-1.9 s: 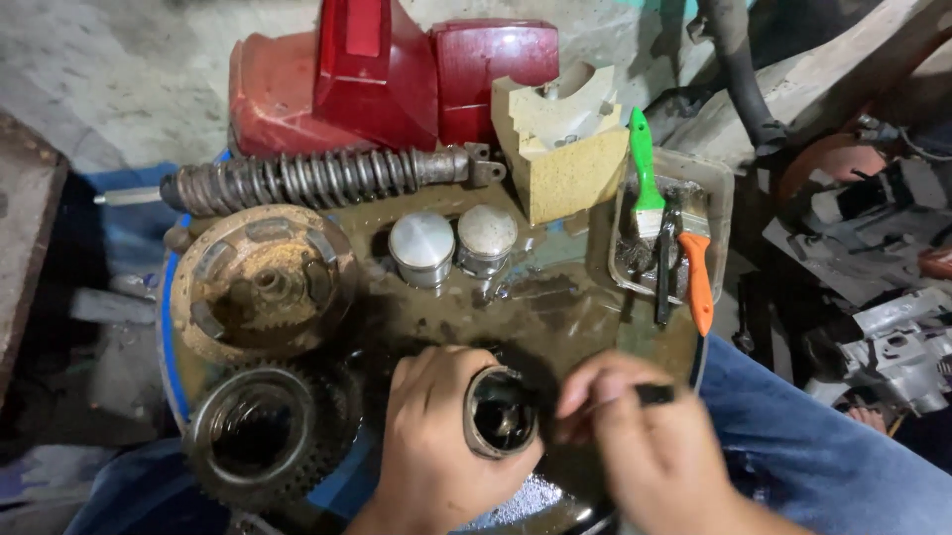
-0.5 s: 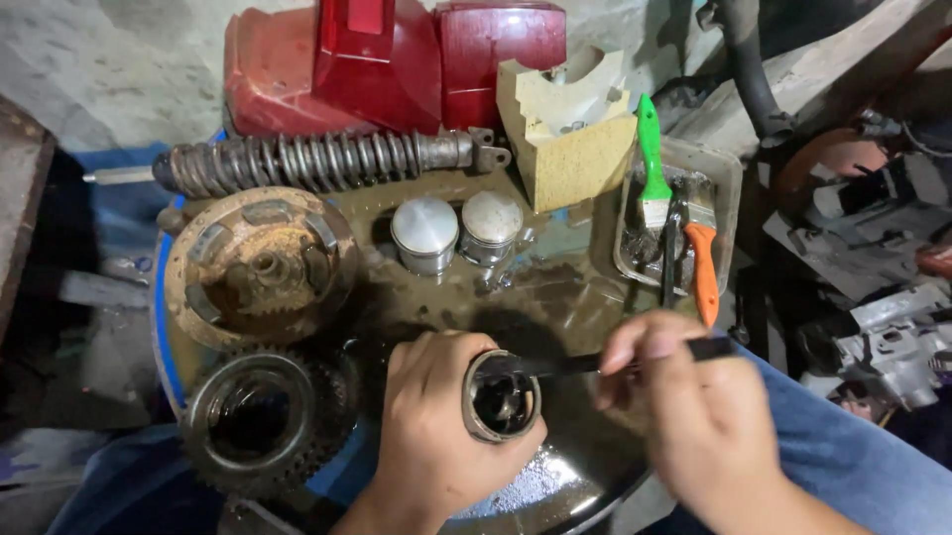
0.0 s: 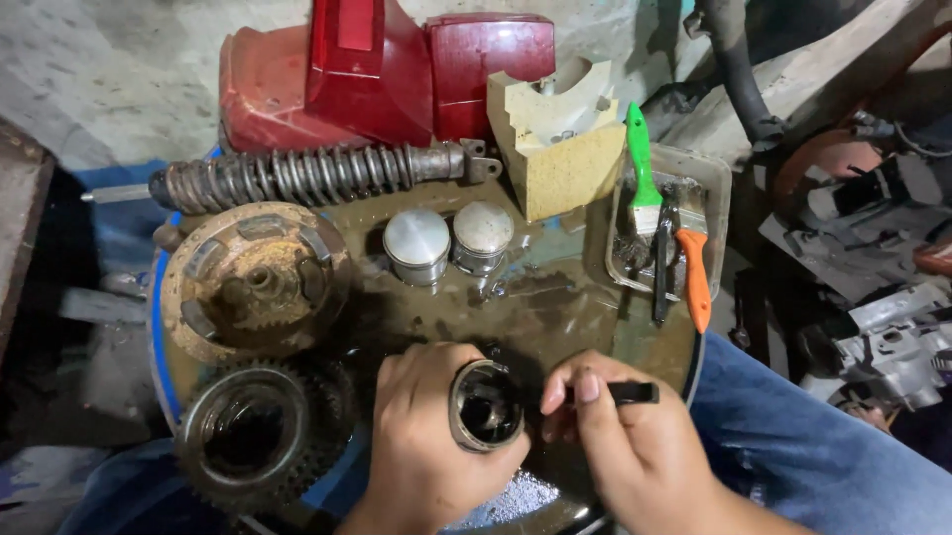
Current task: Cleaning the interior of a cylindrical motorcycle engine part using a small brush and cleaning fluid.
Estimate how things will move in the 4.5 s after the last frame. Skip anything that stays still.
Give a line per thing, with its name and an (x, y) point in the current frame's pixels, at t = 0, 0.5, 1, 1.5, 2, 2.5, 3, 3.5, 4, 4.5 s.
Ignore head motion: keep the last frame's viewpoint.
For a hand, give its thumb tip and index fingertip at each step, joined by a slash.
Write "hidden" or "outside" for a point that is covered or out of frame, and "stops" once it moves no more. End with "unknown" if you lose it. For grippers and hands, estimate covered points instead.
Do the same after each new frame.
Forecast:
small black cleaning brush: (565, 395) (591, 373) (575, 389) (580, 388) (595, 375) (564, 398) (595, 373) (567, 397) (578, 388) (588, 380)
right hand: (584, 378)/(544, 410) (639, 339)/(589, 381) (595, 369)/(555, 401) (601, 363)/(557, 404) (637, 345)/(584, 387) (578, 380)/(539, 418) (630, 342)/(582, 383) (582, 381)/(542, 416) (600, 364)/(556, 404) (625, 355)/(580, 391)

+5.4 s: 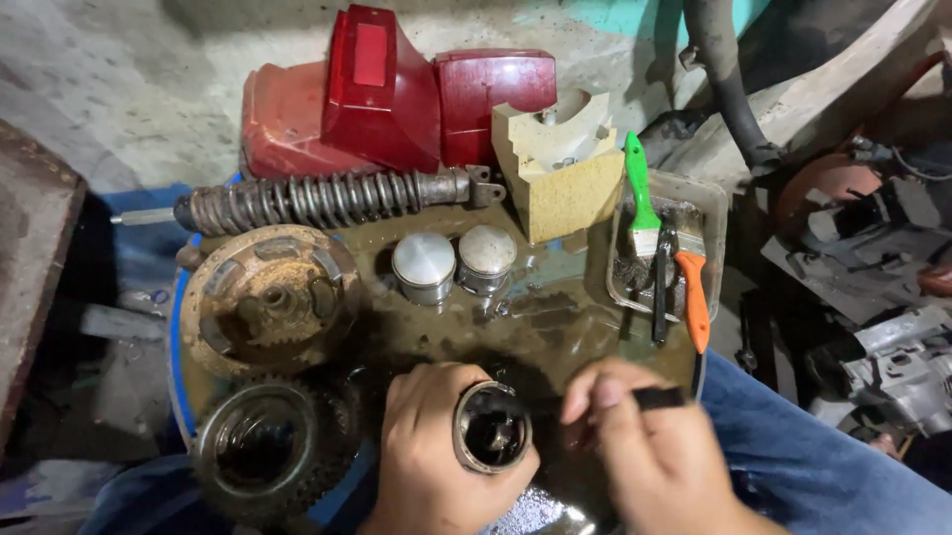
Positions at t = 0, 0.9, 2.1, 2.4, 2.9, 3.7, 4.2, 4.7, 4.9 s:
small black cleaning brush: (585, 404) (566, 414) (563, 415) (576, 412) (601, 389) (568, 414) (601, 391) (565, 414) (593, 398)
right hand: (603, 382)/(565, 420) (570, 398)/(545, 438) (571, 396)/(539, 433) (595, 391)/(557, 428) (646, 359)/(600, 400) (576, 398)/(542, 432) (635, 361)/(592, 402) (569, 400)/(542, 432) (615, 376)/(576, 406)

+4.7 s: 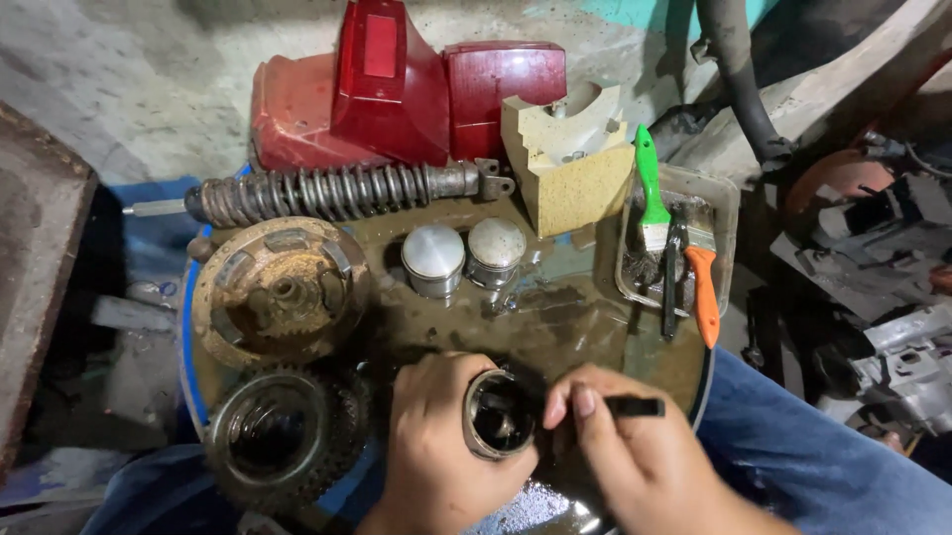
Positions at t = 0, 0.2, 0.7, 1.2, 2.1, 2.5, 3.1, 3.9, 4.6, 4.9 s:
small black cleaning brush: (573, 406) (602, 390) (592, 394) (597, 395) (618, 378) (596, 399) (603, 389) (591, 397) stops
right hand: (577, 392)/(549, 424) (624, 368)/(584, 398) (603, 377)/(567, 403) (617, 378)/(579, 402) (646, 349)/(601, 385) (604, 379)/(567, 405) (621, 365)/(580, 396) (590, 382)/(552, 400) (607, 380)/(567, 394) (595, 384)/(555, 401)

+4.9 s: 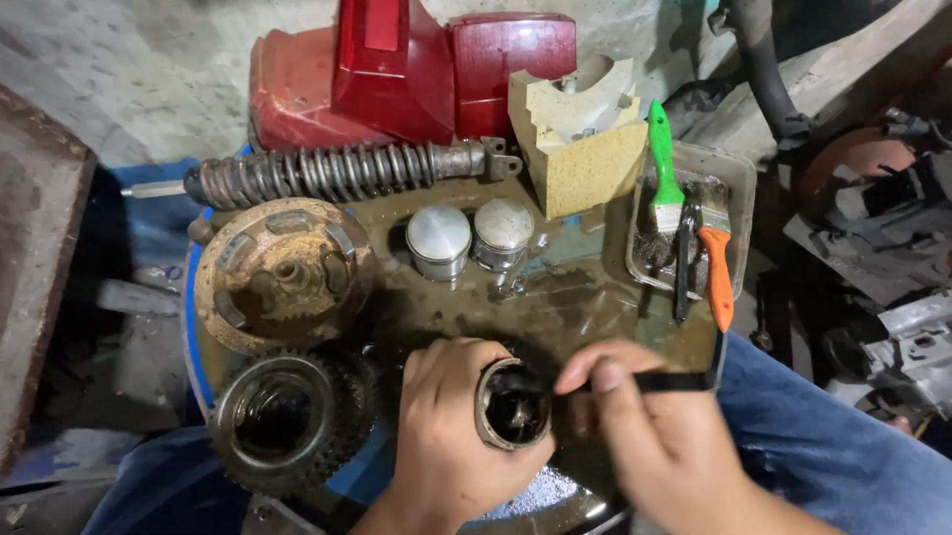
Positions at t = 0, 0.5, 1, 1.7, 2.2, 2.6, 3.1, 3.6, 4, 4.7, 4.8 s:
dirty metal piston: (513, 403) (517, 410) (514, 409) (509, 404) (494, 398) (495, 393) (502, 406) (478, 389) (515, 410) (533, 426) (533, 427)
small black cleaning brush: (604, 382) (601, 390) (634, 373) (615, 382) (784, 290) (766, 291) (766, 299) (756, 323) (739, 382) (729, 387) (729, 386)
left hand: (531, 402)/(506, 380) (523, 398)/(510, 377) (533, 400)/(507, 384) (526, 399)/(506, 379) (538, 398)/(497, 373) (534, 392)/(497, 364) (546, 407)/(502, 376) (532, 394)/(495, 368) (556, 415)/(513, 377) (563, 412)/(529, 382) (562, 414)/(529, 381)
right hand: (605, 368)/(563, 385) (600, 375)/(558, 391) (639, 352)/(591, 374) (614, 368)/(575, 387) (865, 283)/(830, 254) (839, 270)/(798, 274) (832, 281)/(786, 289) (828, 309)/(771, 304) (832, 375)/(766, 355) (837, 381)/(749, 364) (837, 379)/(755, 359)

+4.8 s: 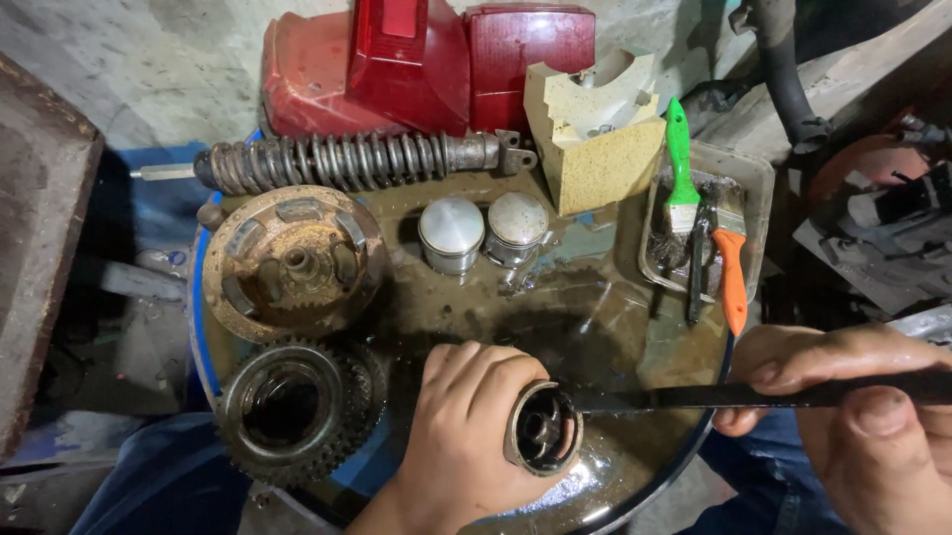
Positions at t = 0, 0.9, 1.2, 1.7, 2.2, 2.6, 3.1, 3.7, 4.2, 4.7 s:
dirty metal piston: (544, 428) (538, 424) (531, 419) (529, 412) (535, 420) (532, 420) (534, 425) (539, 416) (549, 427) (550, 428)
small black cleaning brush: (751, 395) (630, 455) (624, 478) (625, 460) (603, 461) (614, 453) (603, 461) (612, 443) (646, 466) (649, 437)
left hand: (574, 416)/(542, 381) (567, 428)/(539, 383) (577, 428)/(532, 383) (566, 431)/(527, 375) (581, 448)/(536, 385) (564, 448)/(537, 389) (575, 454)/(544, 389) (564, 438)/(542, 386) (574, 442)/(549, 391) (575, 435)/(548, 387)
right hand: (867, 393)/(778, 368) (617, 469)/(578, 432) (601, 496)/(563, 468) (690, 513)/(629, 486) (629, 512)/(584, 489) (648, 516)/(606, 489) (629, 519)/(597, 496) (630, 492)/(607, 465) (639, 488)/(600, 453) (638, 461)/(605, 427)

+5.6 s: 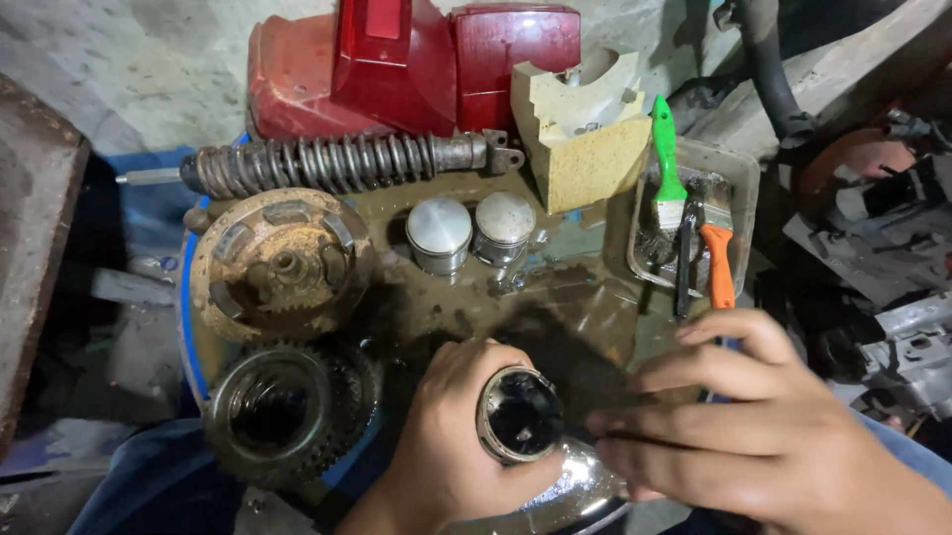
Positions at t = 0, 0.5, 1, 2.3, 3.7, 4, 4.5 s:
dirty metal piston: (519, 415) (524, 421) (514, 407) (519, 407) (500, 394) stops
small black cleaning brush: (598, 438) (596, 448) (613, 424) (626, 380) (585, 399) (588, 395) (613, 377)
left hand: (554, 439)/(526, 386) (567, 443)/(534, 388) (542, 420)/(515, 382) (545, 407)/(512, 375) (538, 394)/(493, 377) (539, 399)/(497, 366) (531, 395)/(497, 357)
right hand: (640, 487)/(612, 470) (623, 493)/(570, 479) (614, 451)/(586, 434) (667, 359)/(609, 383) (603, 399)/(558, 399) (609, 396)/(560, 399) (659, 372)/(609, 380)

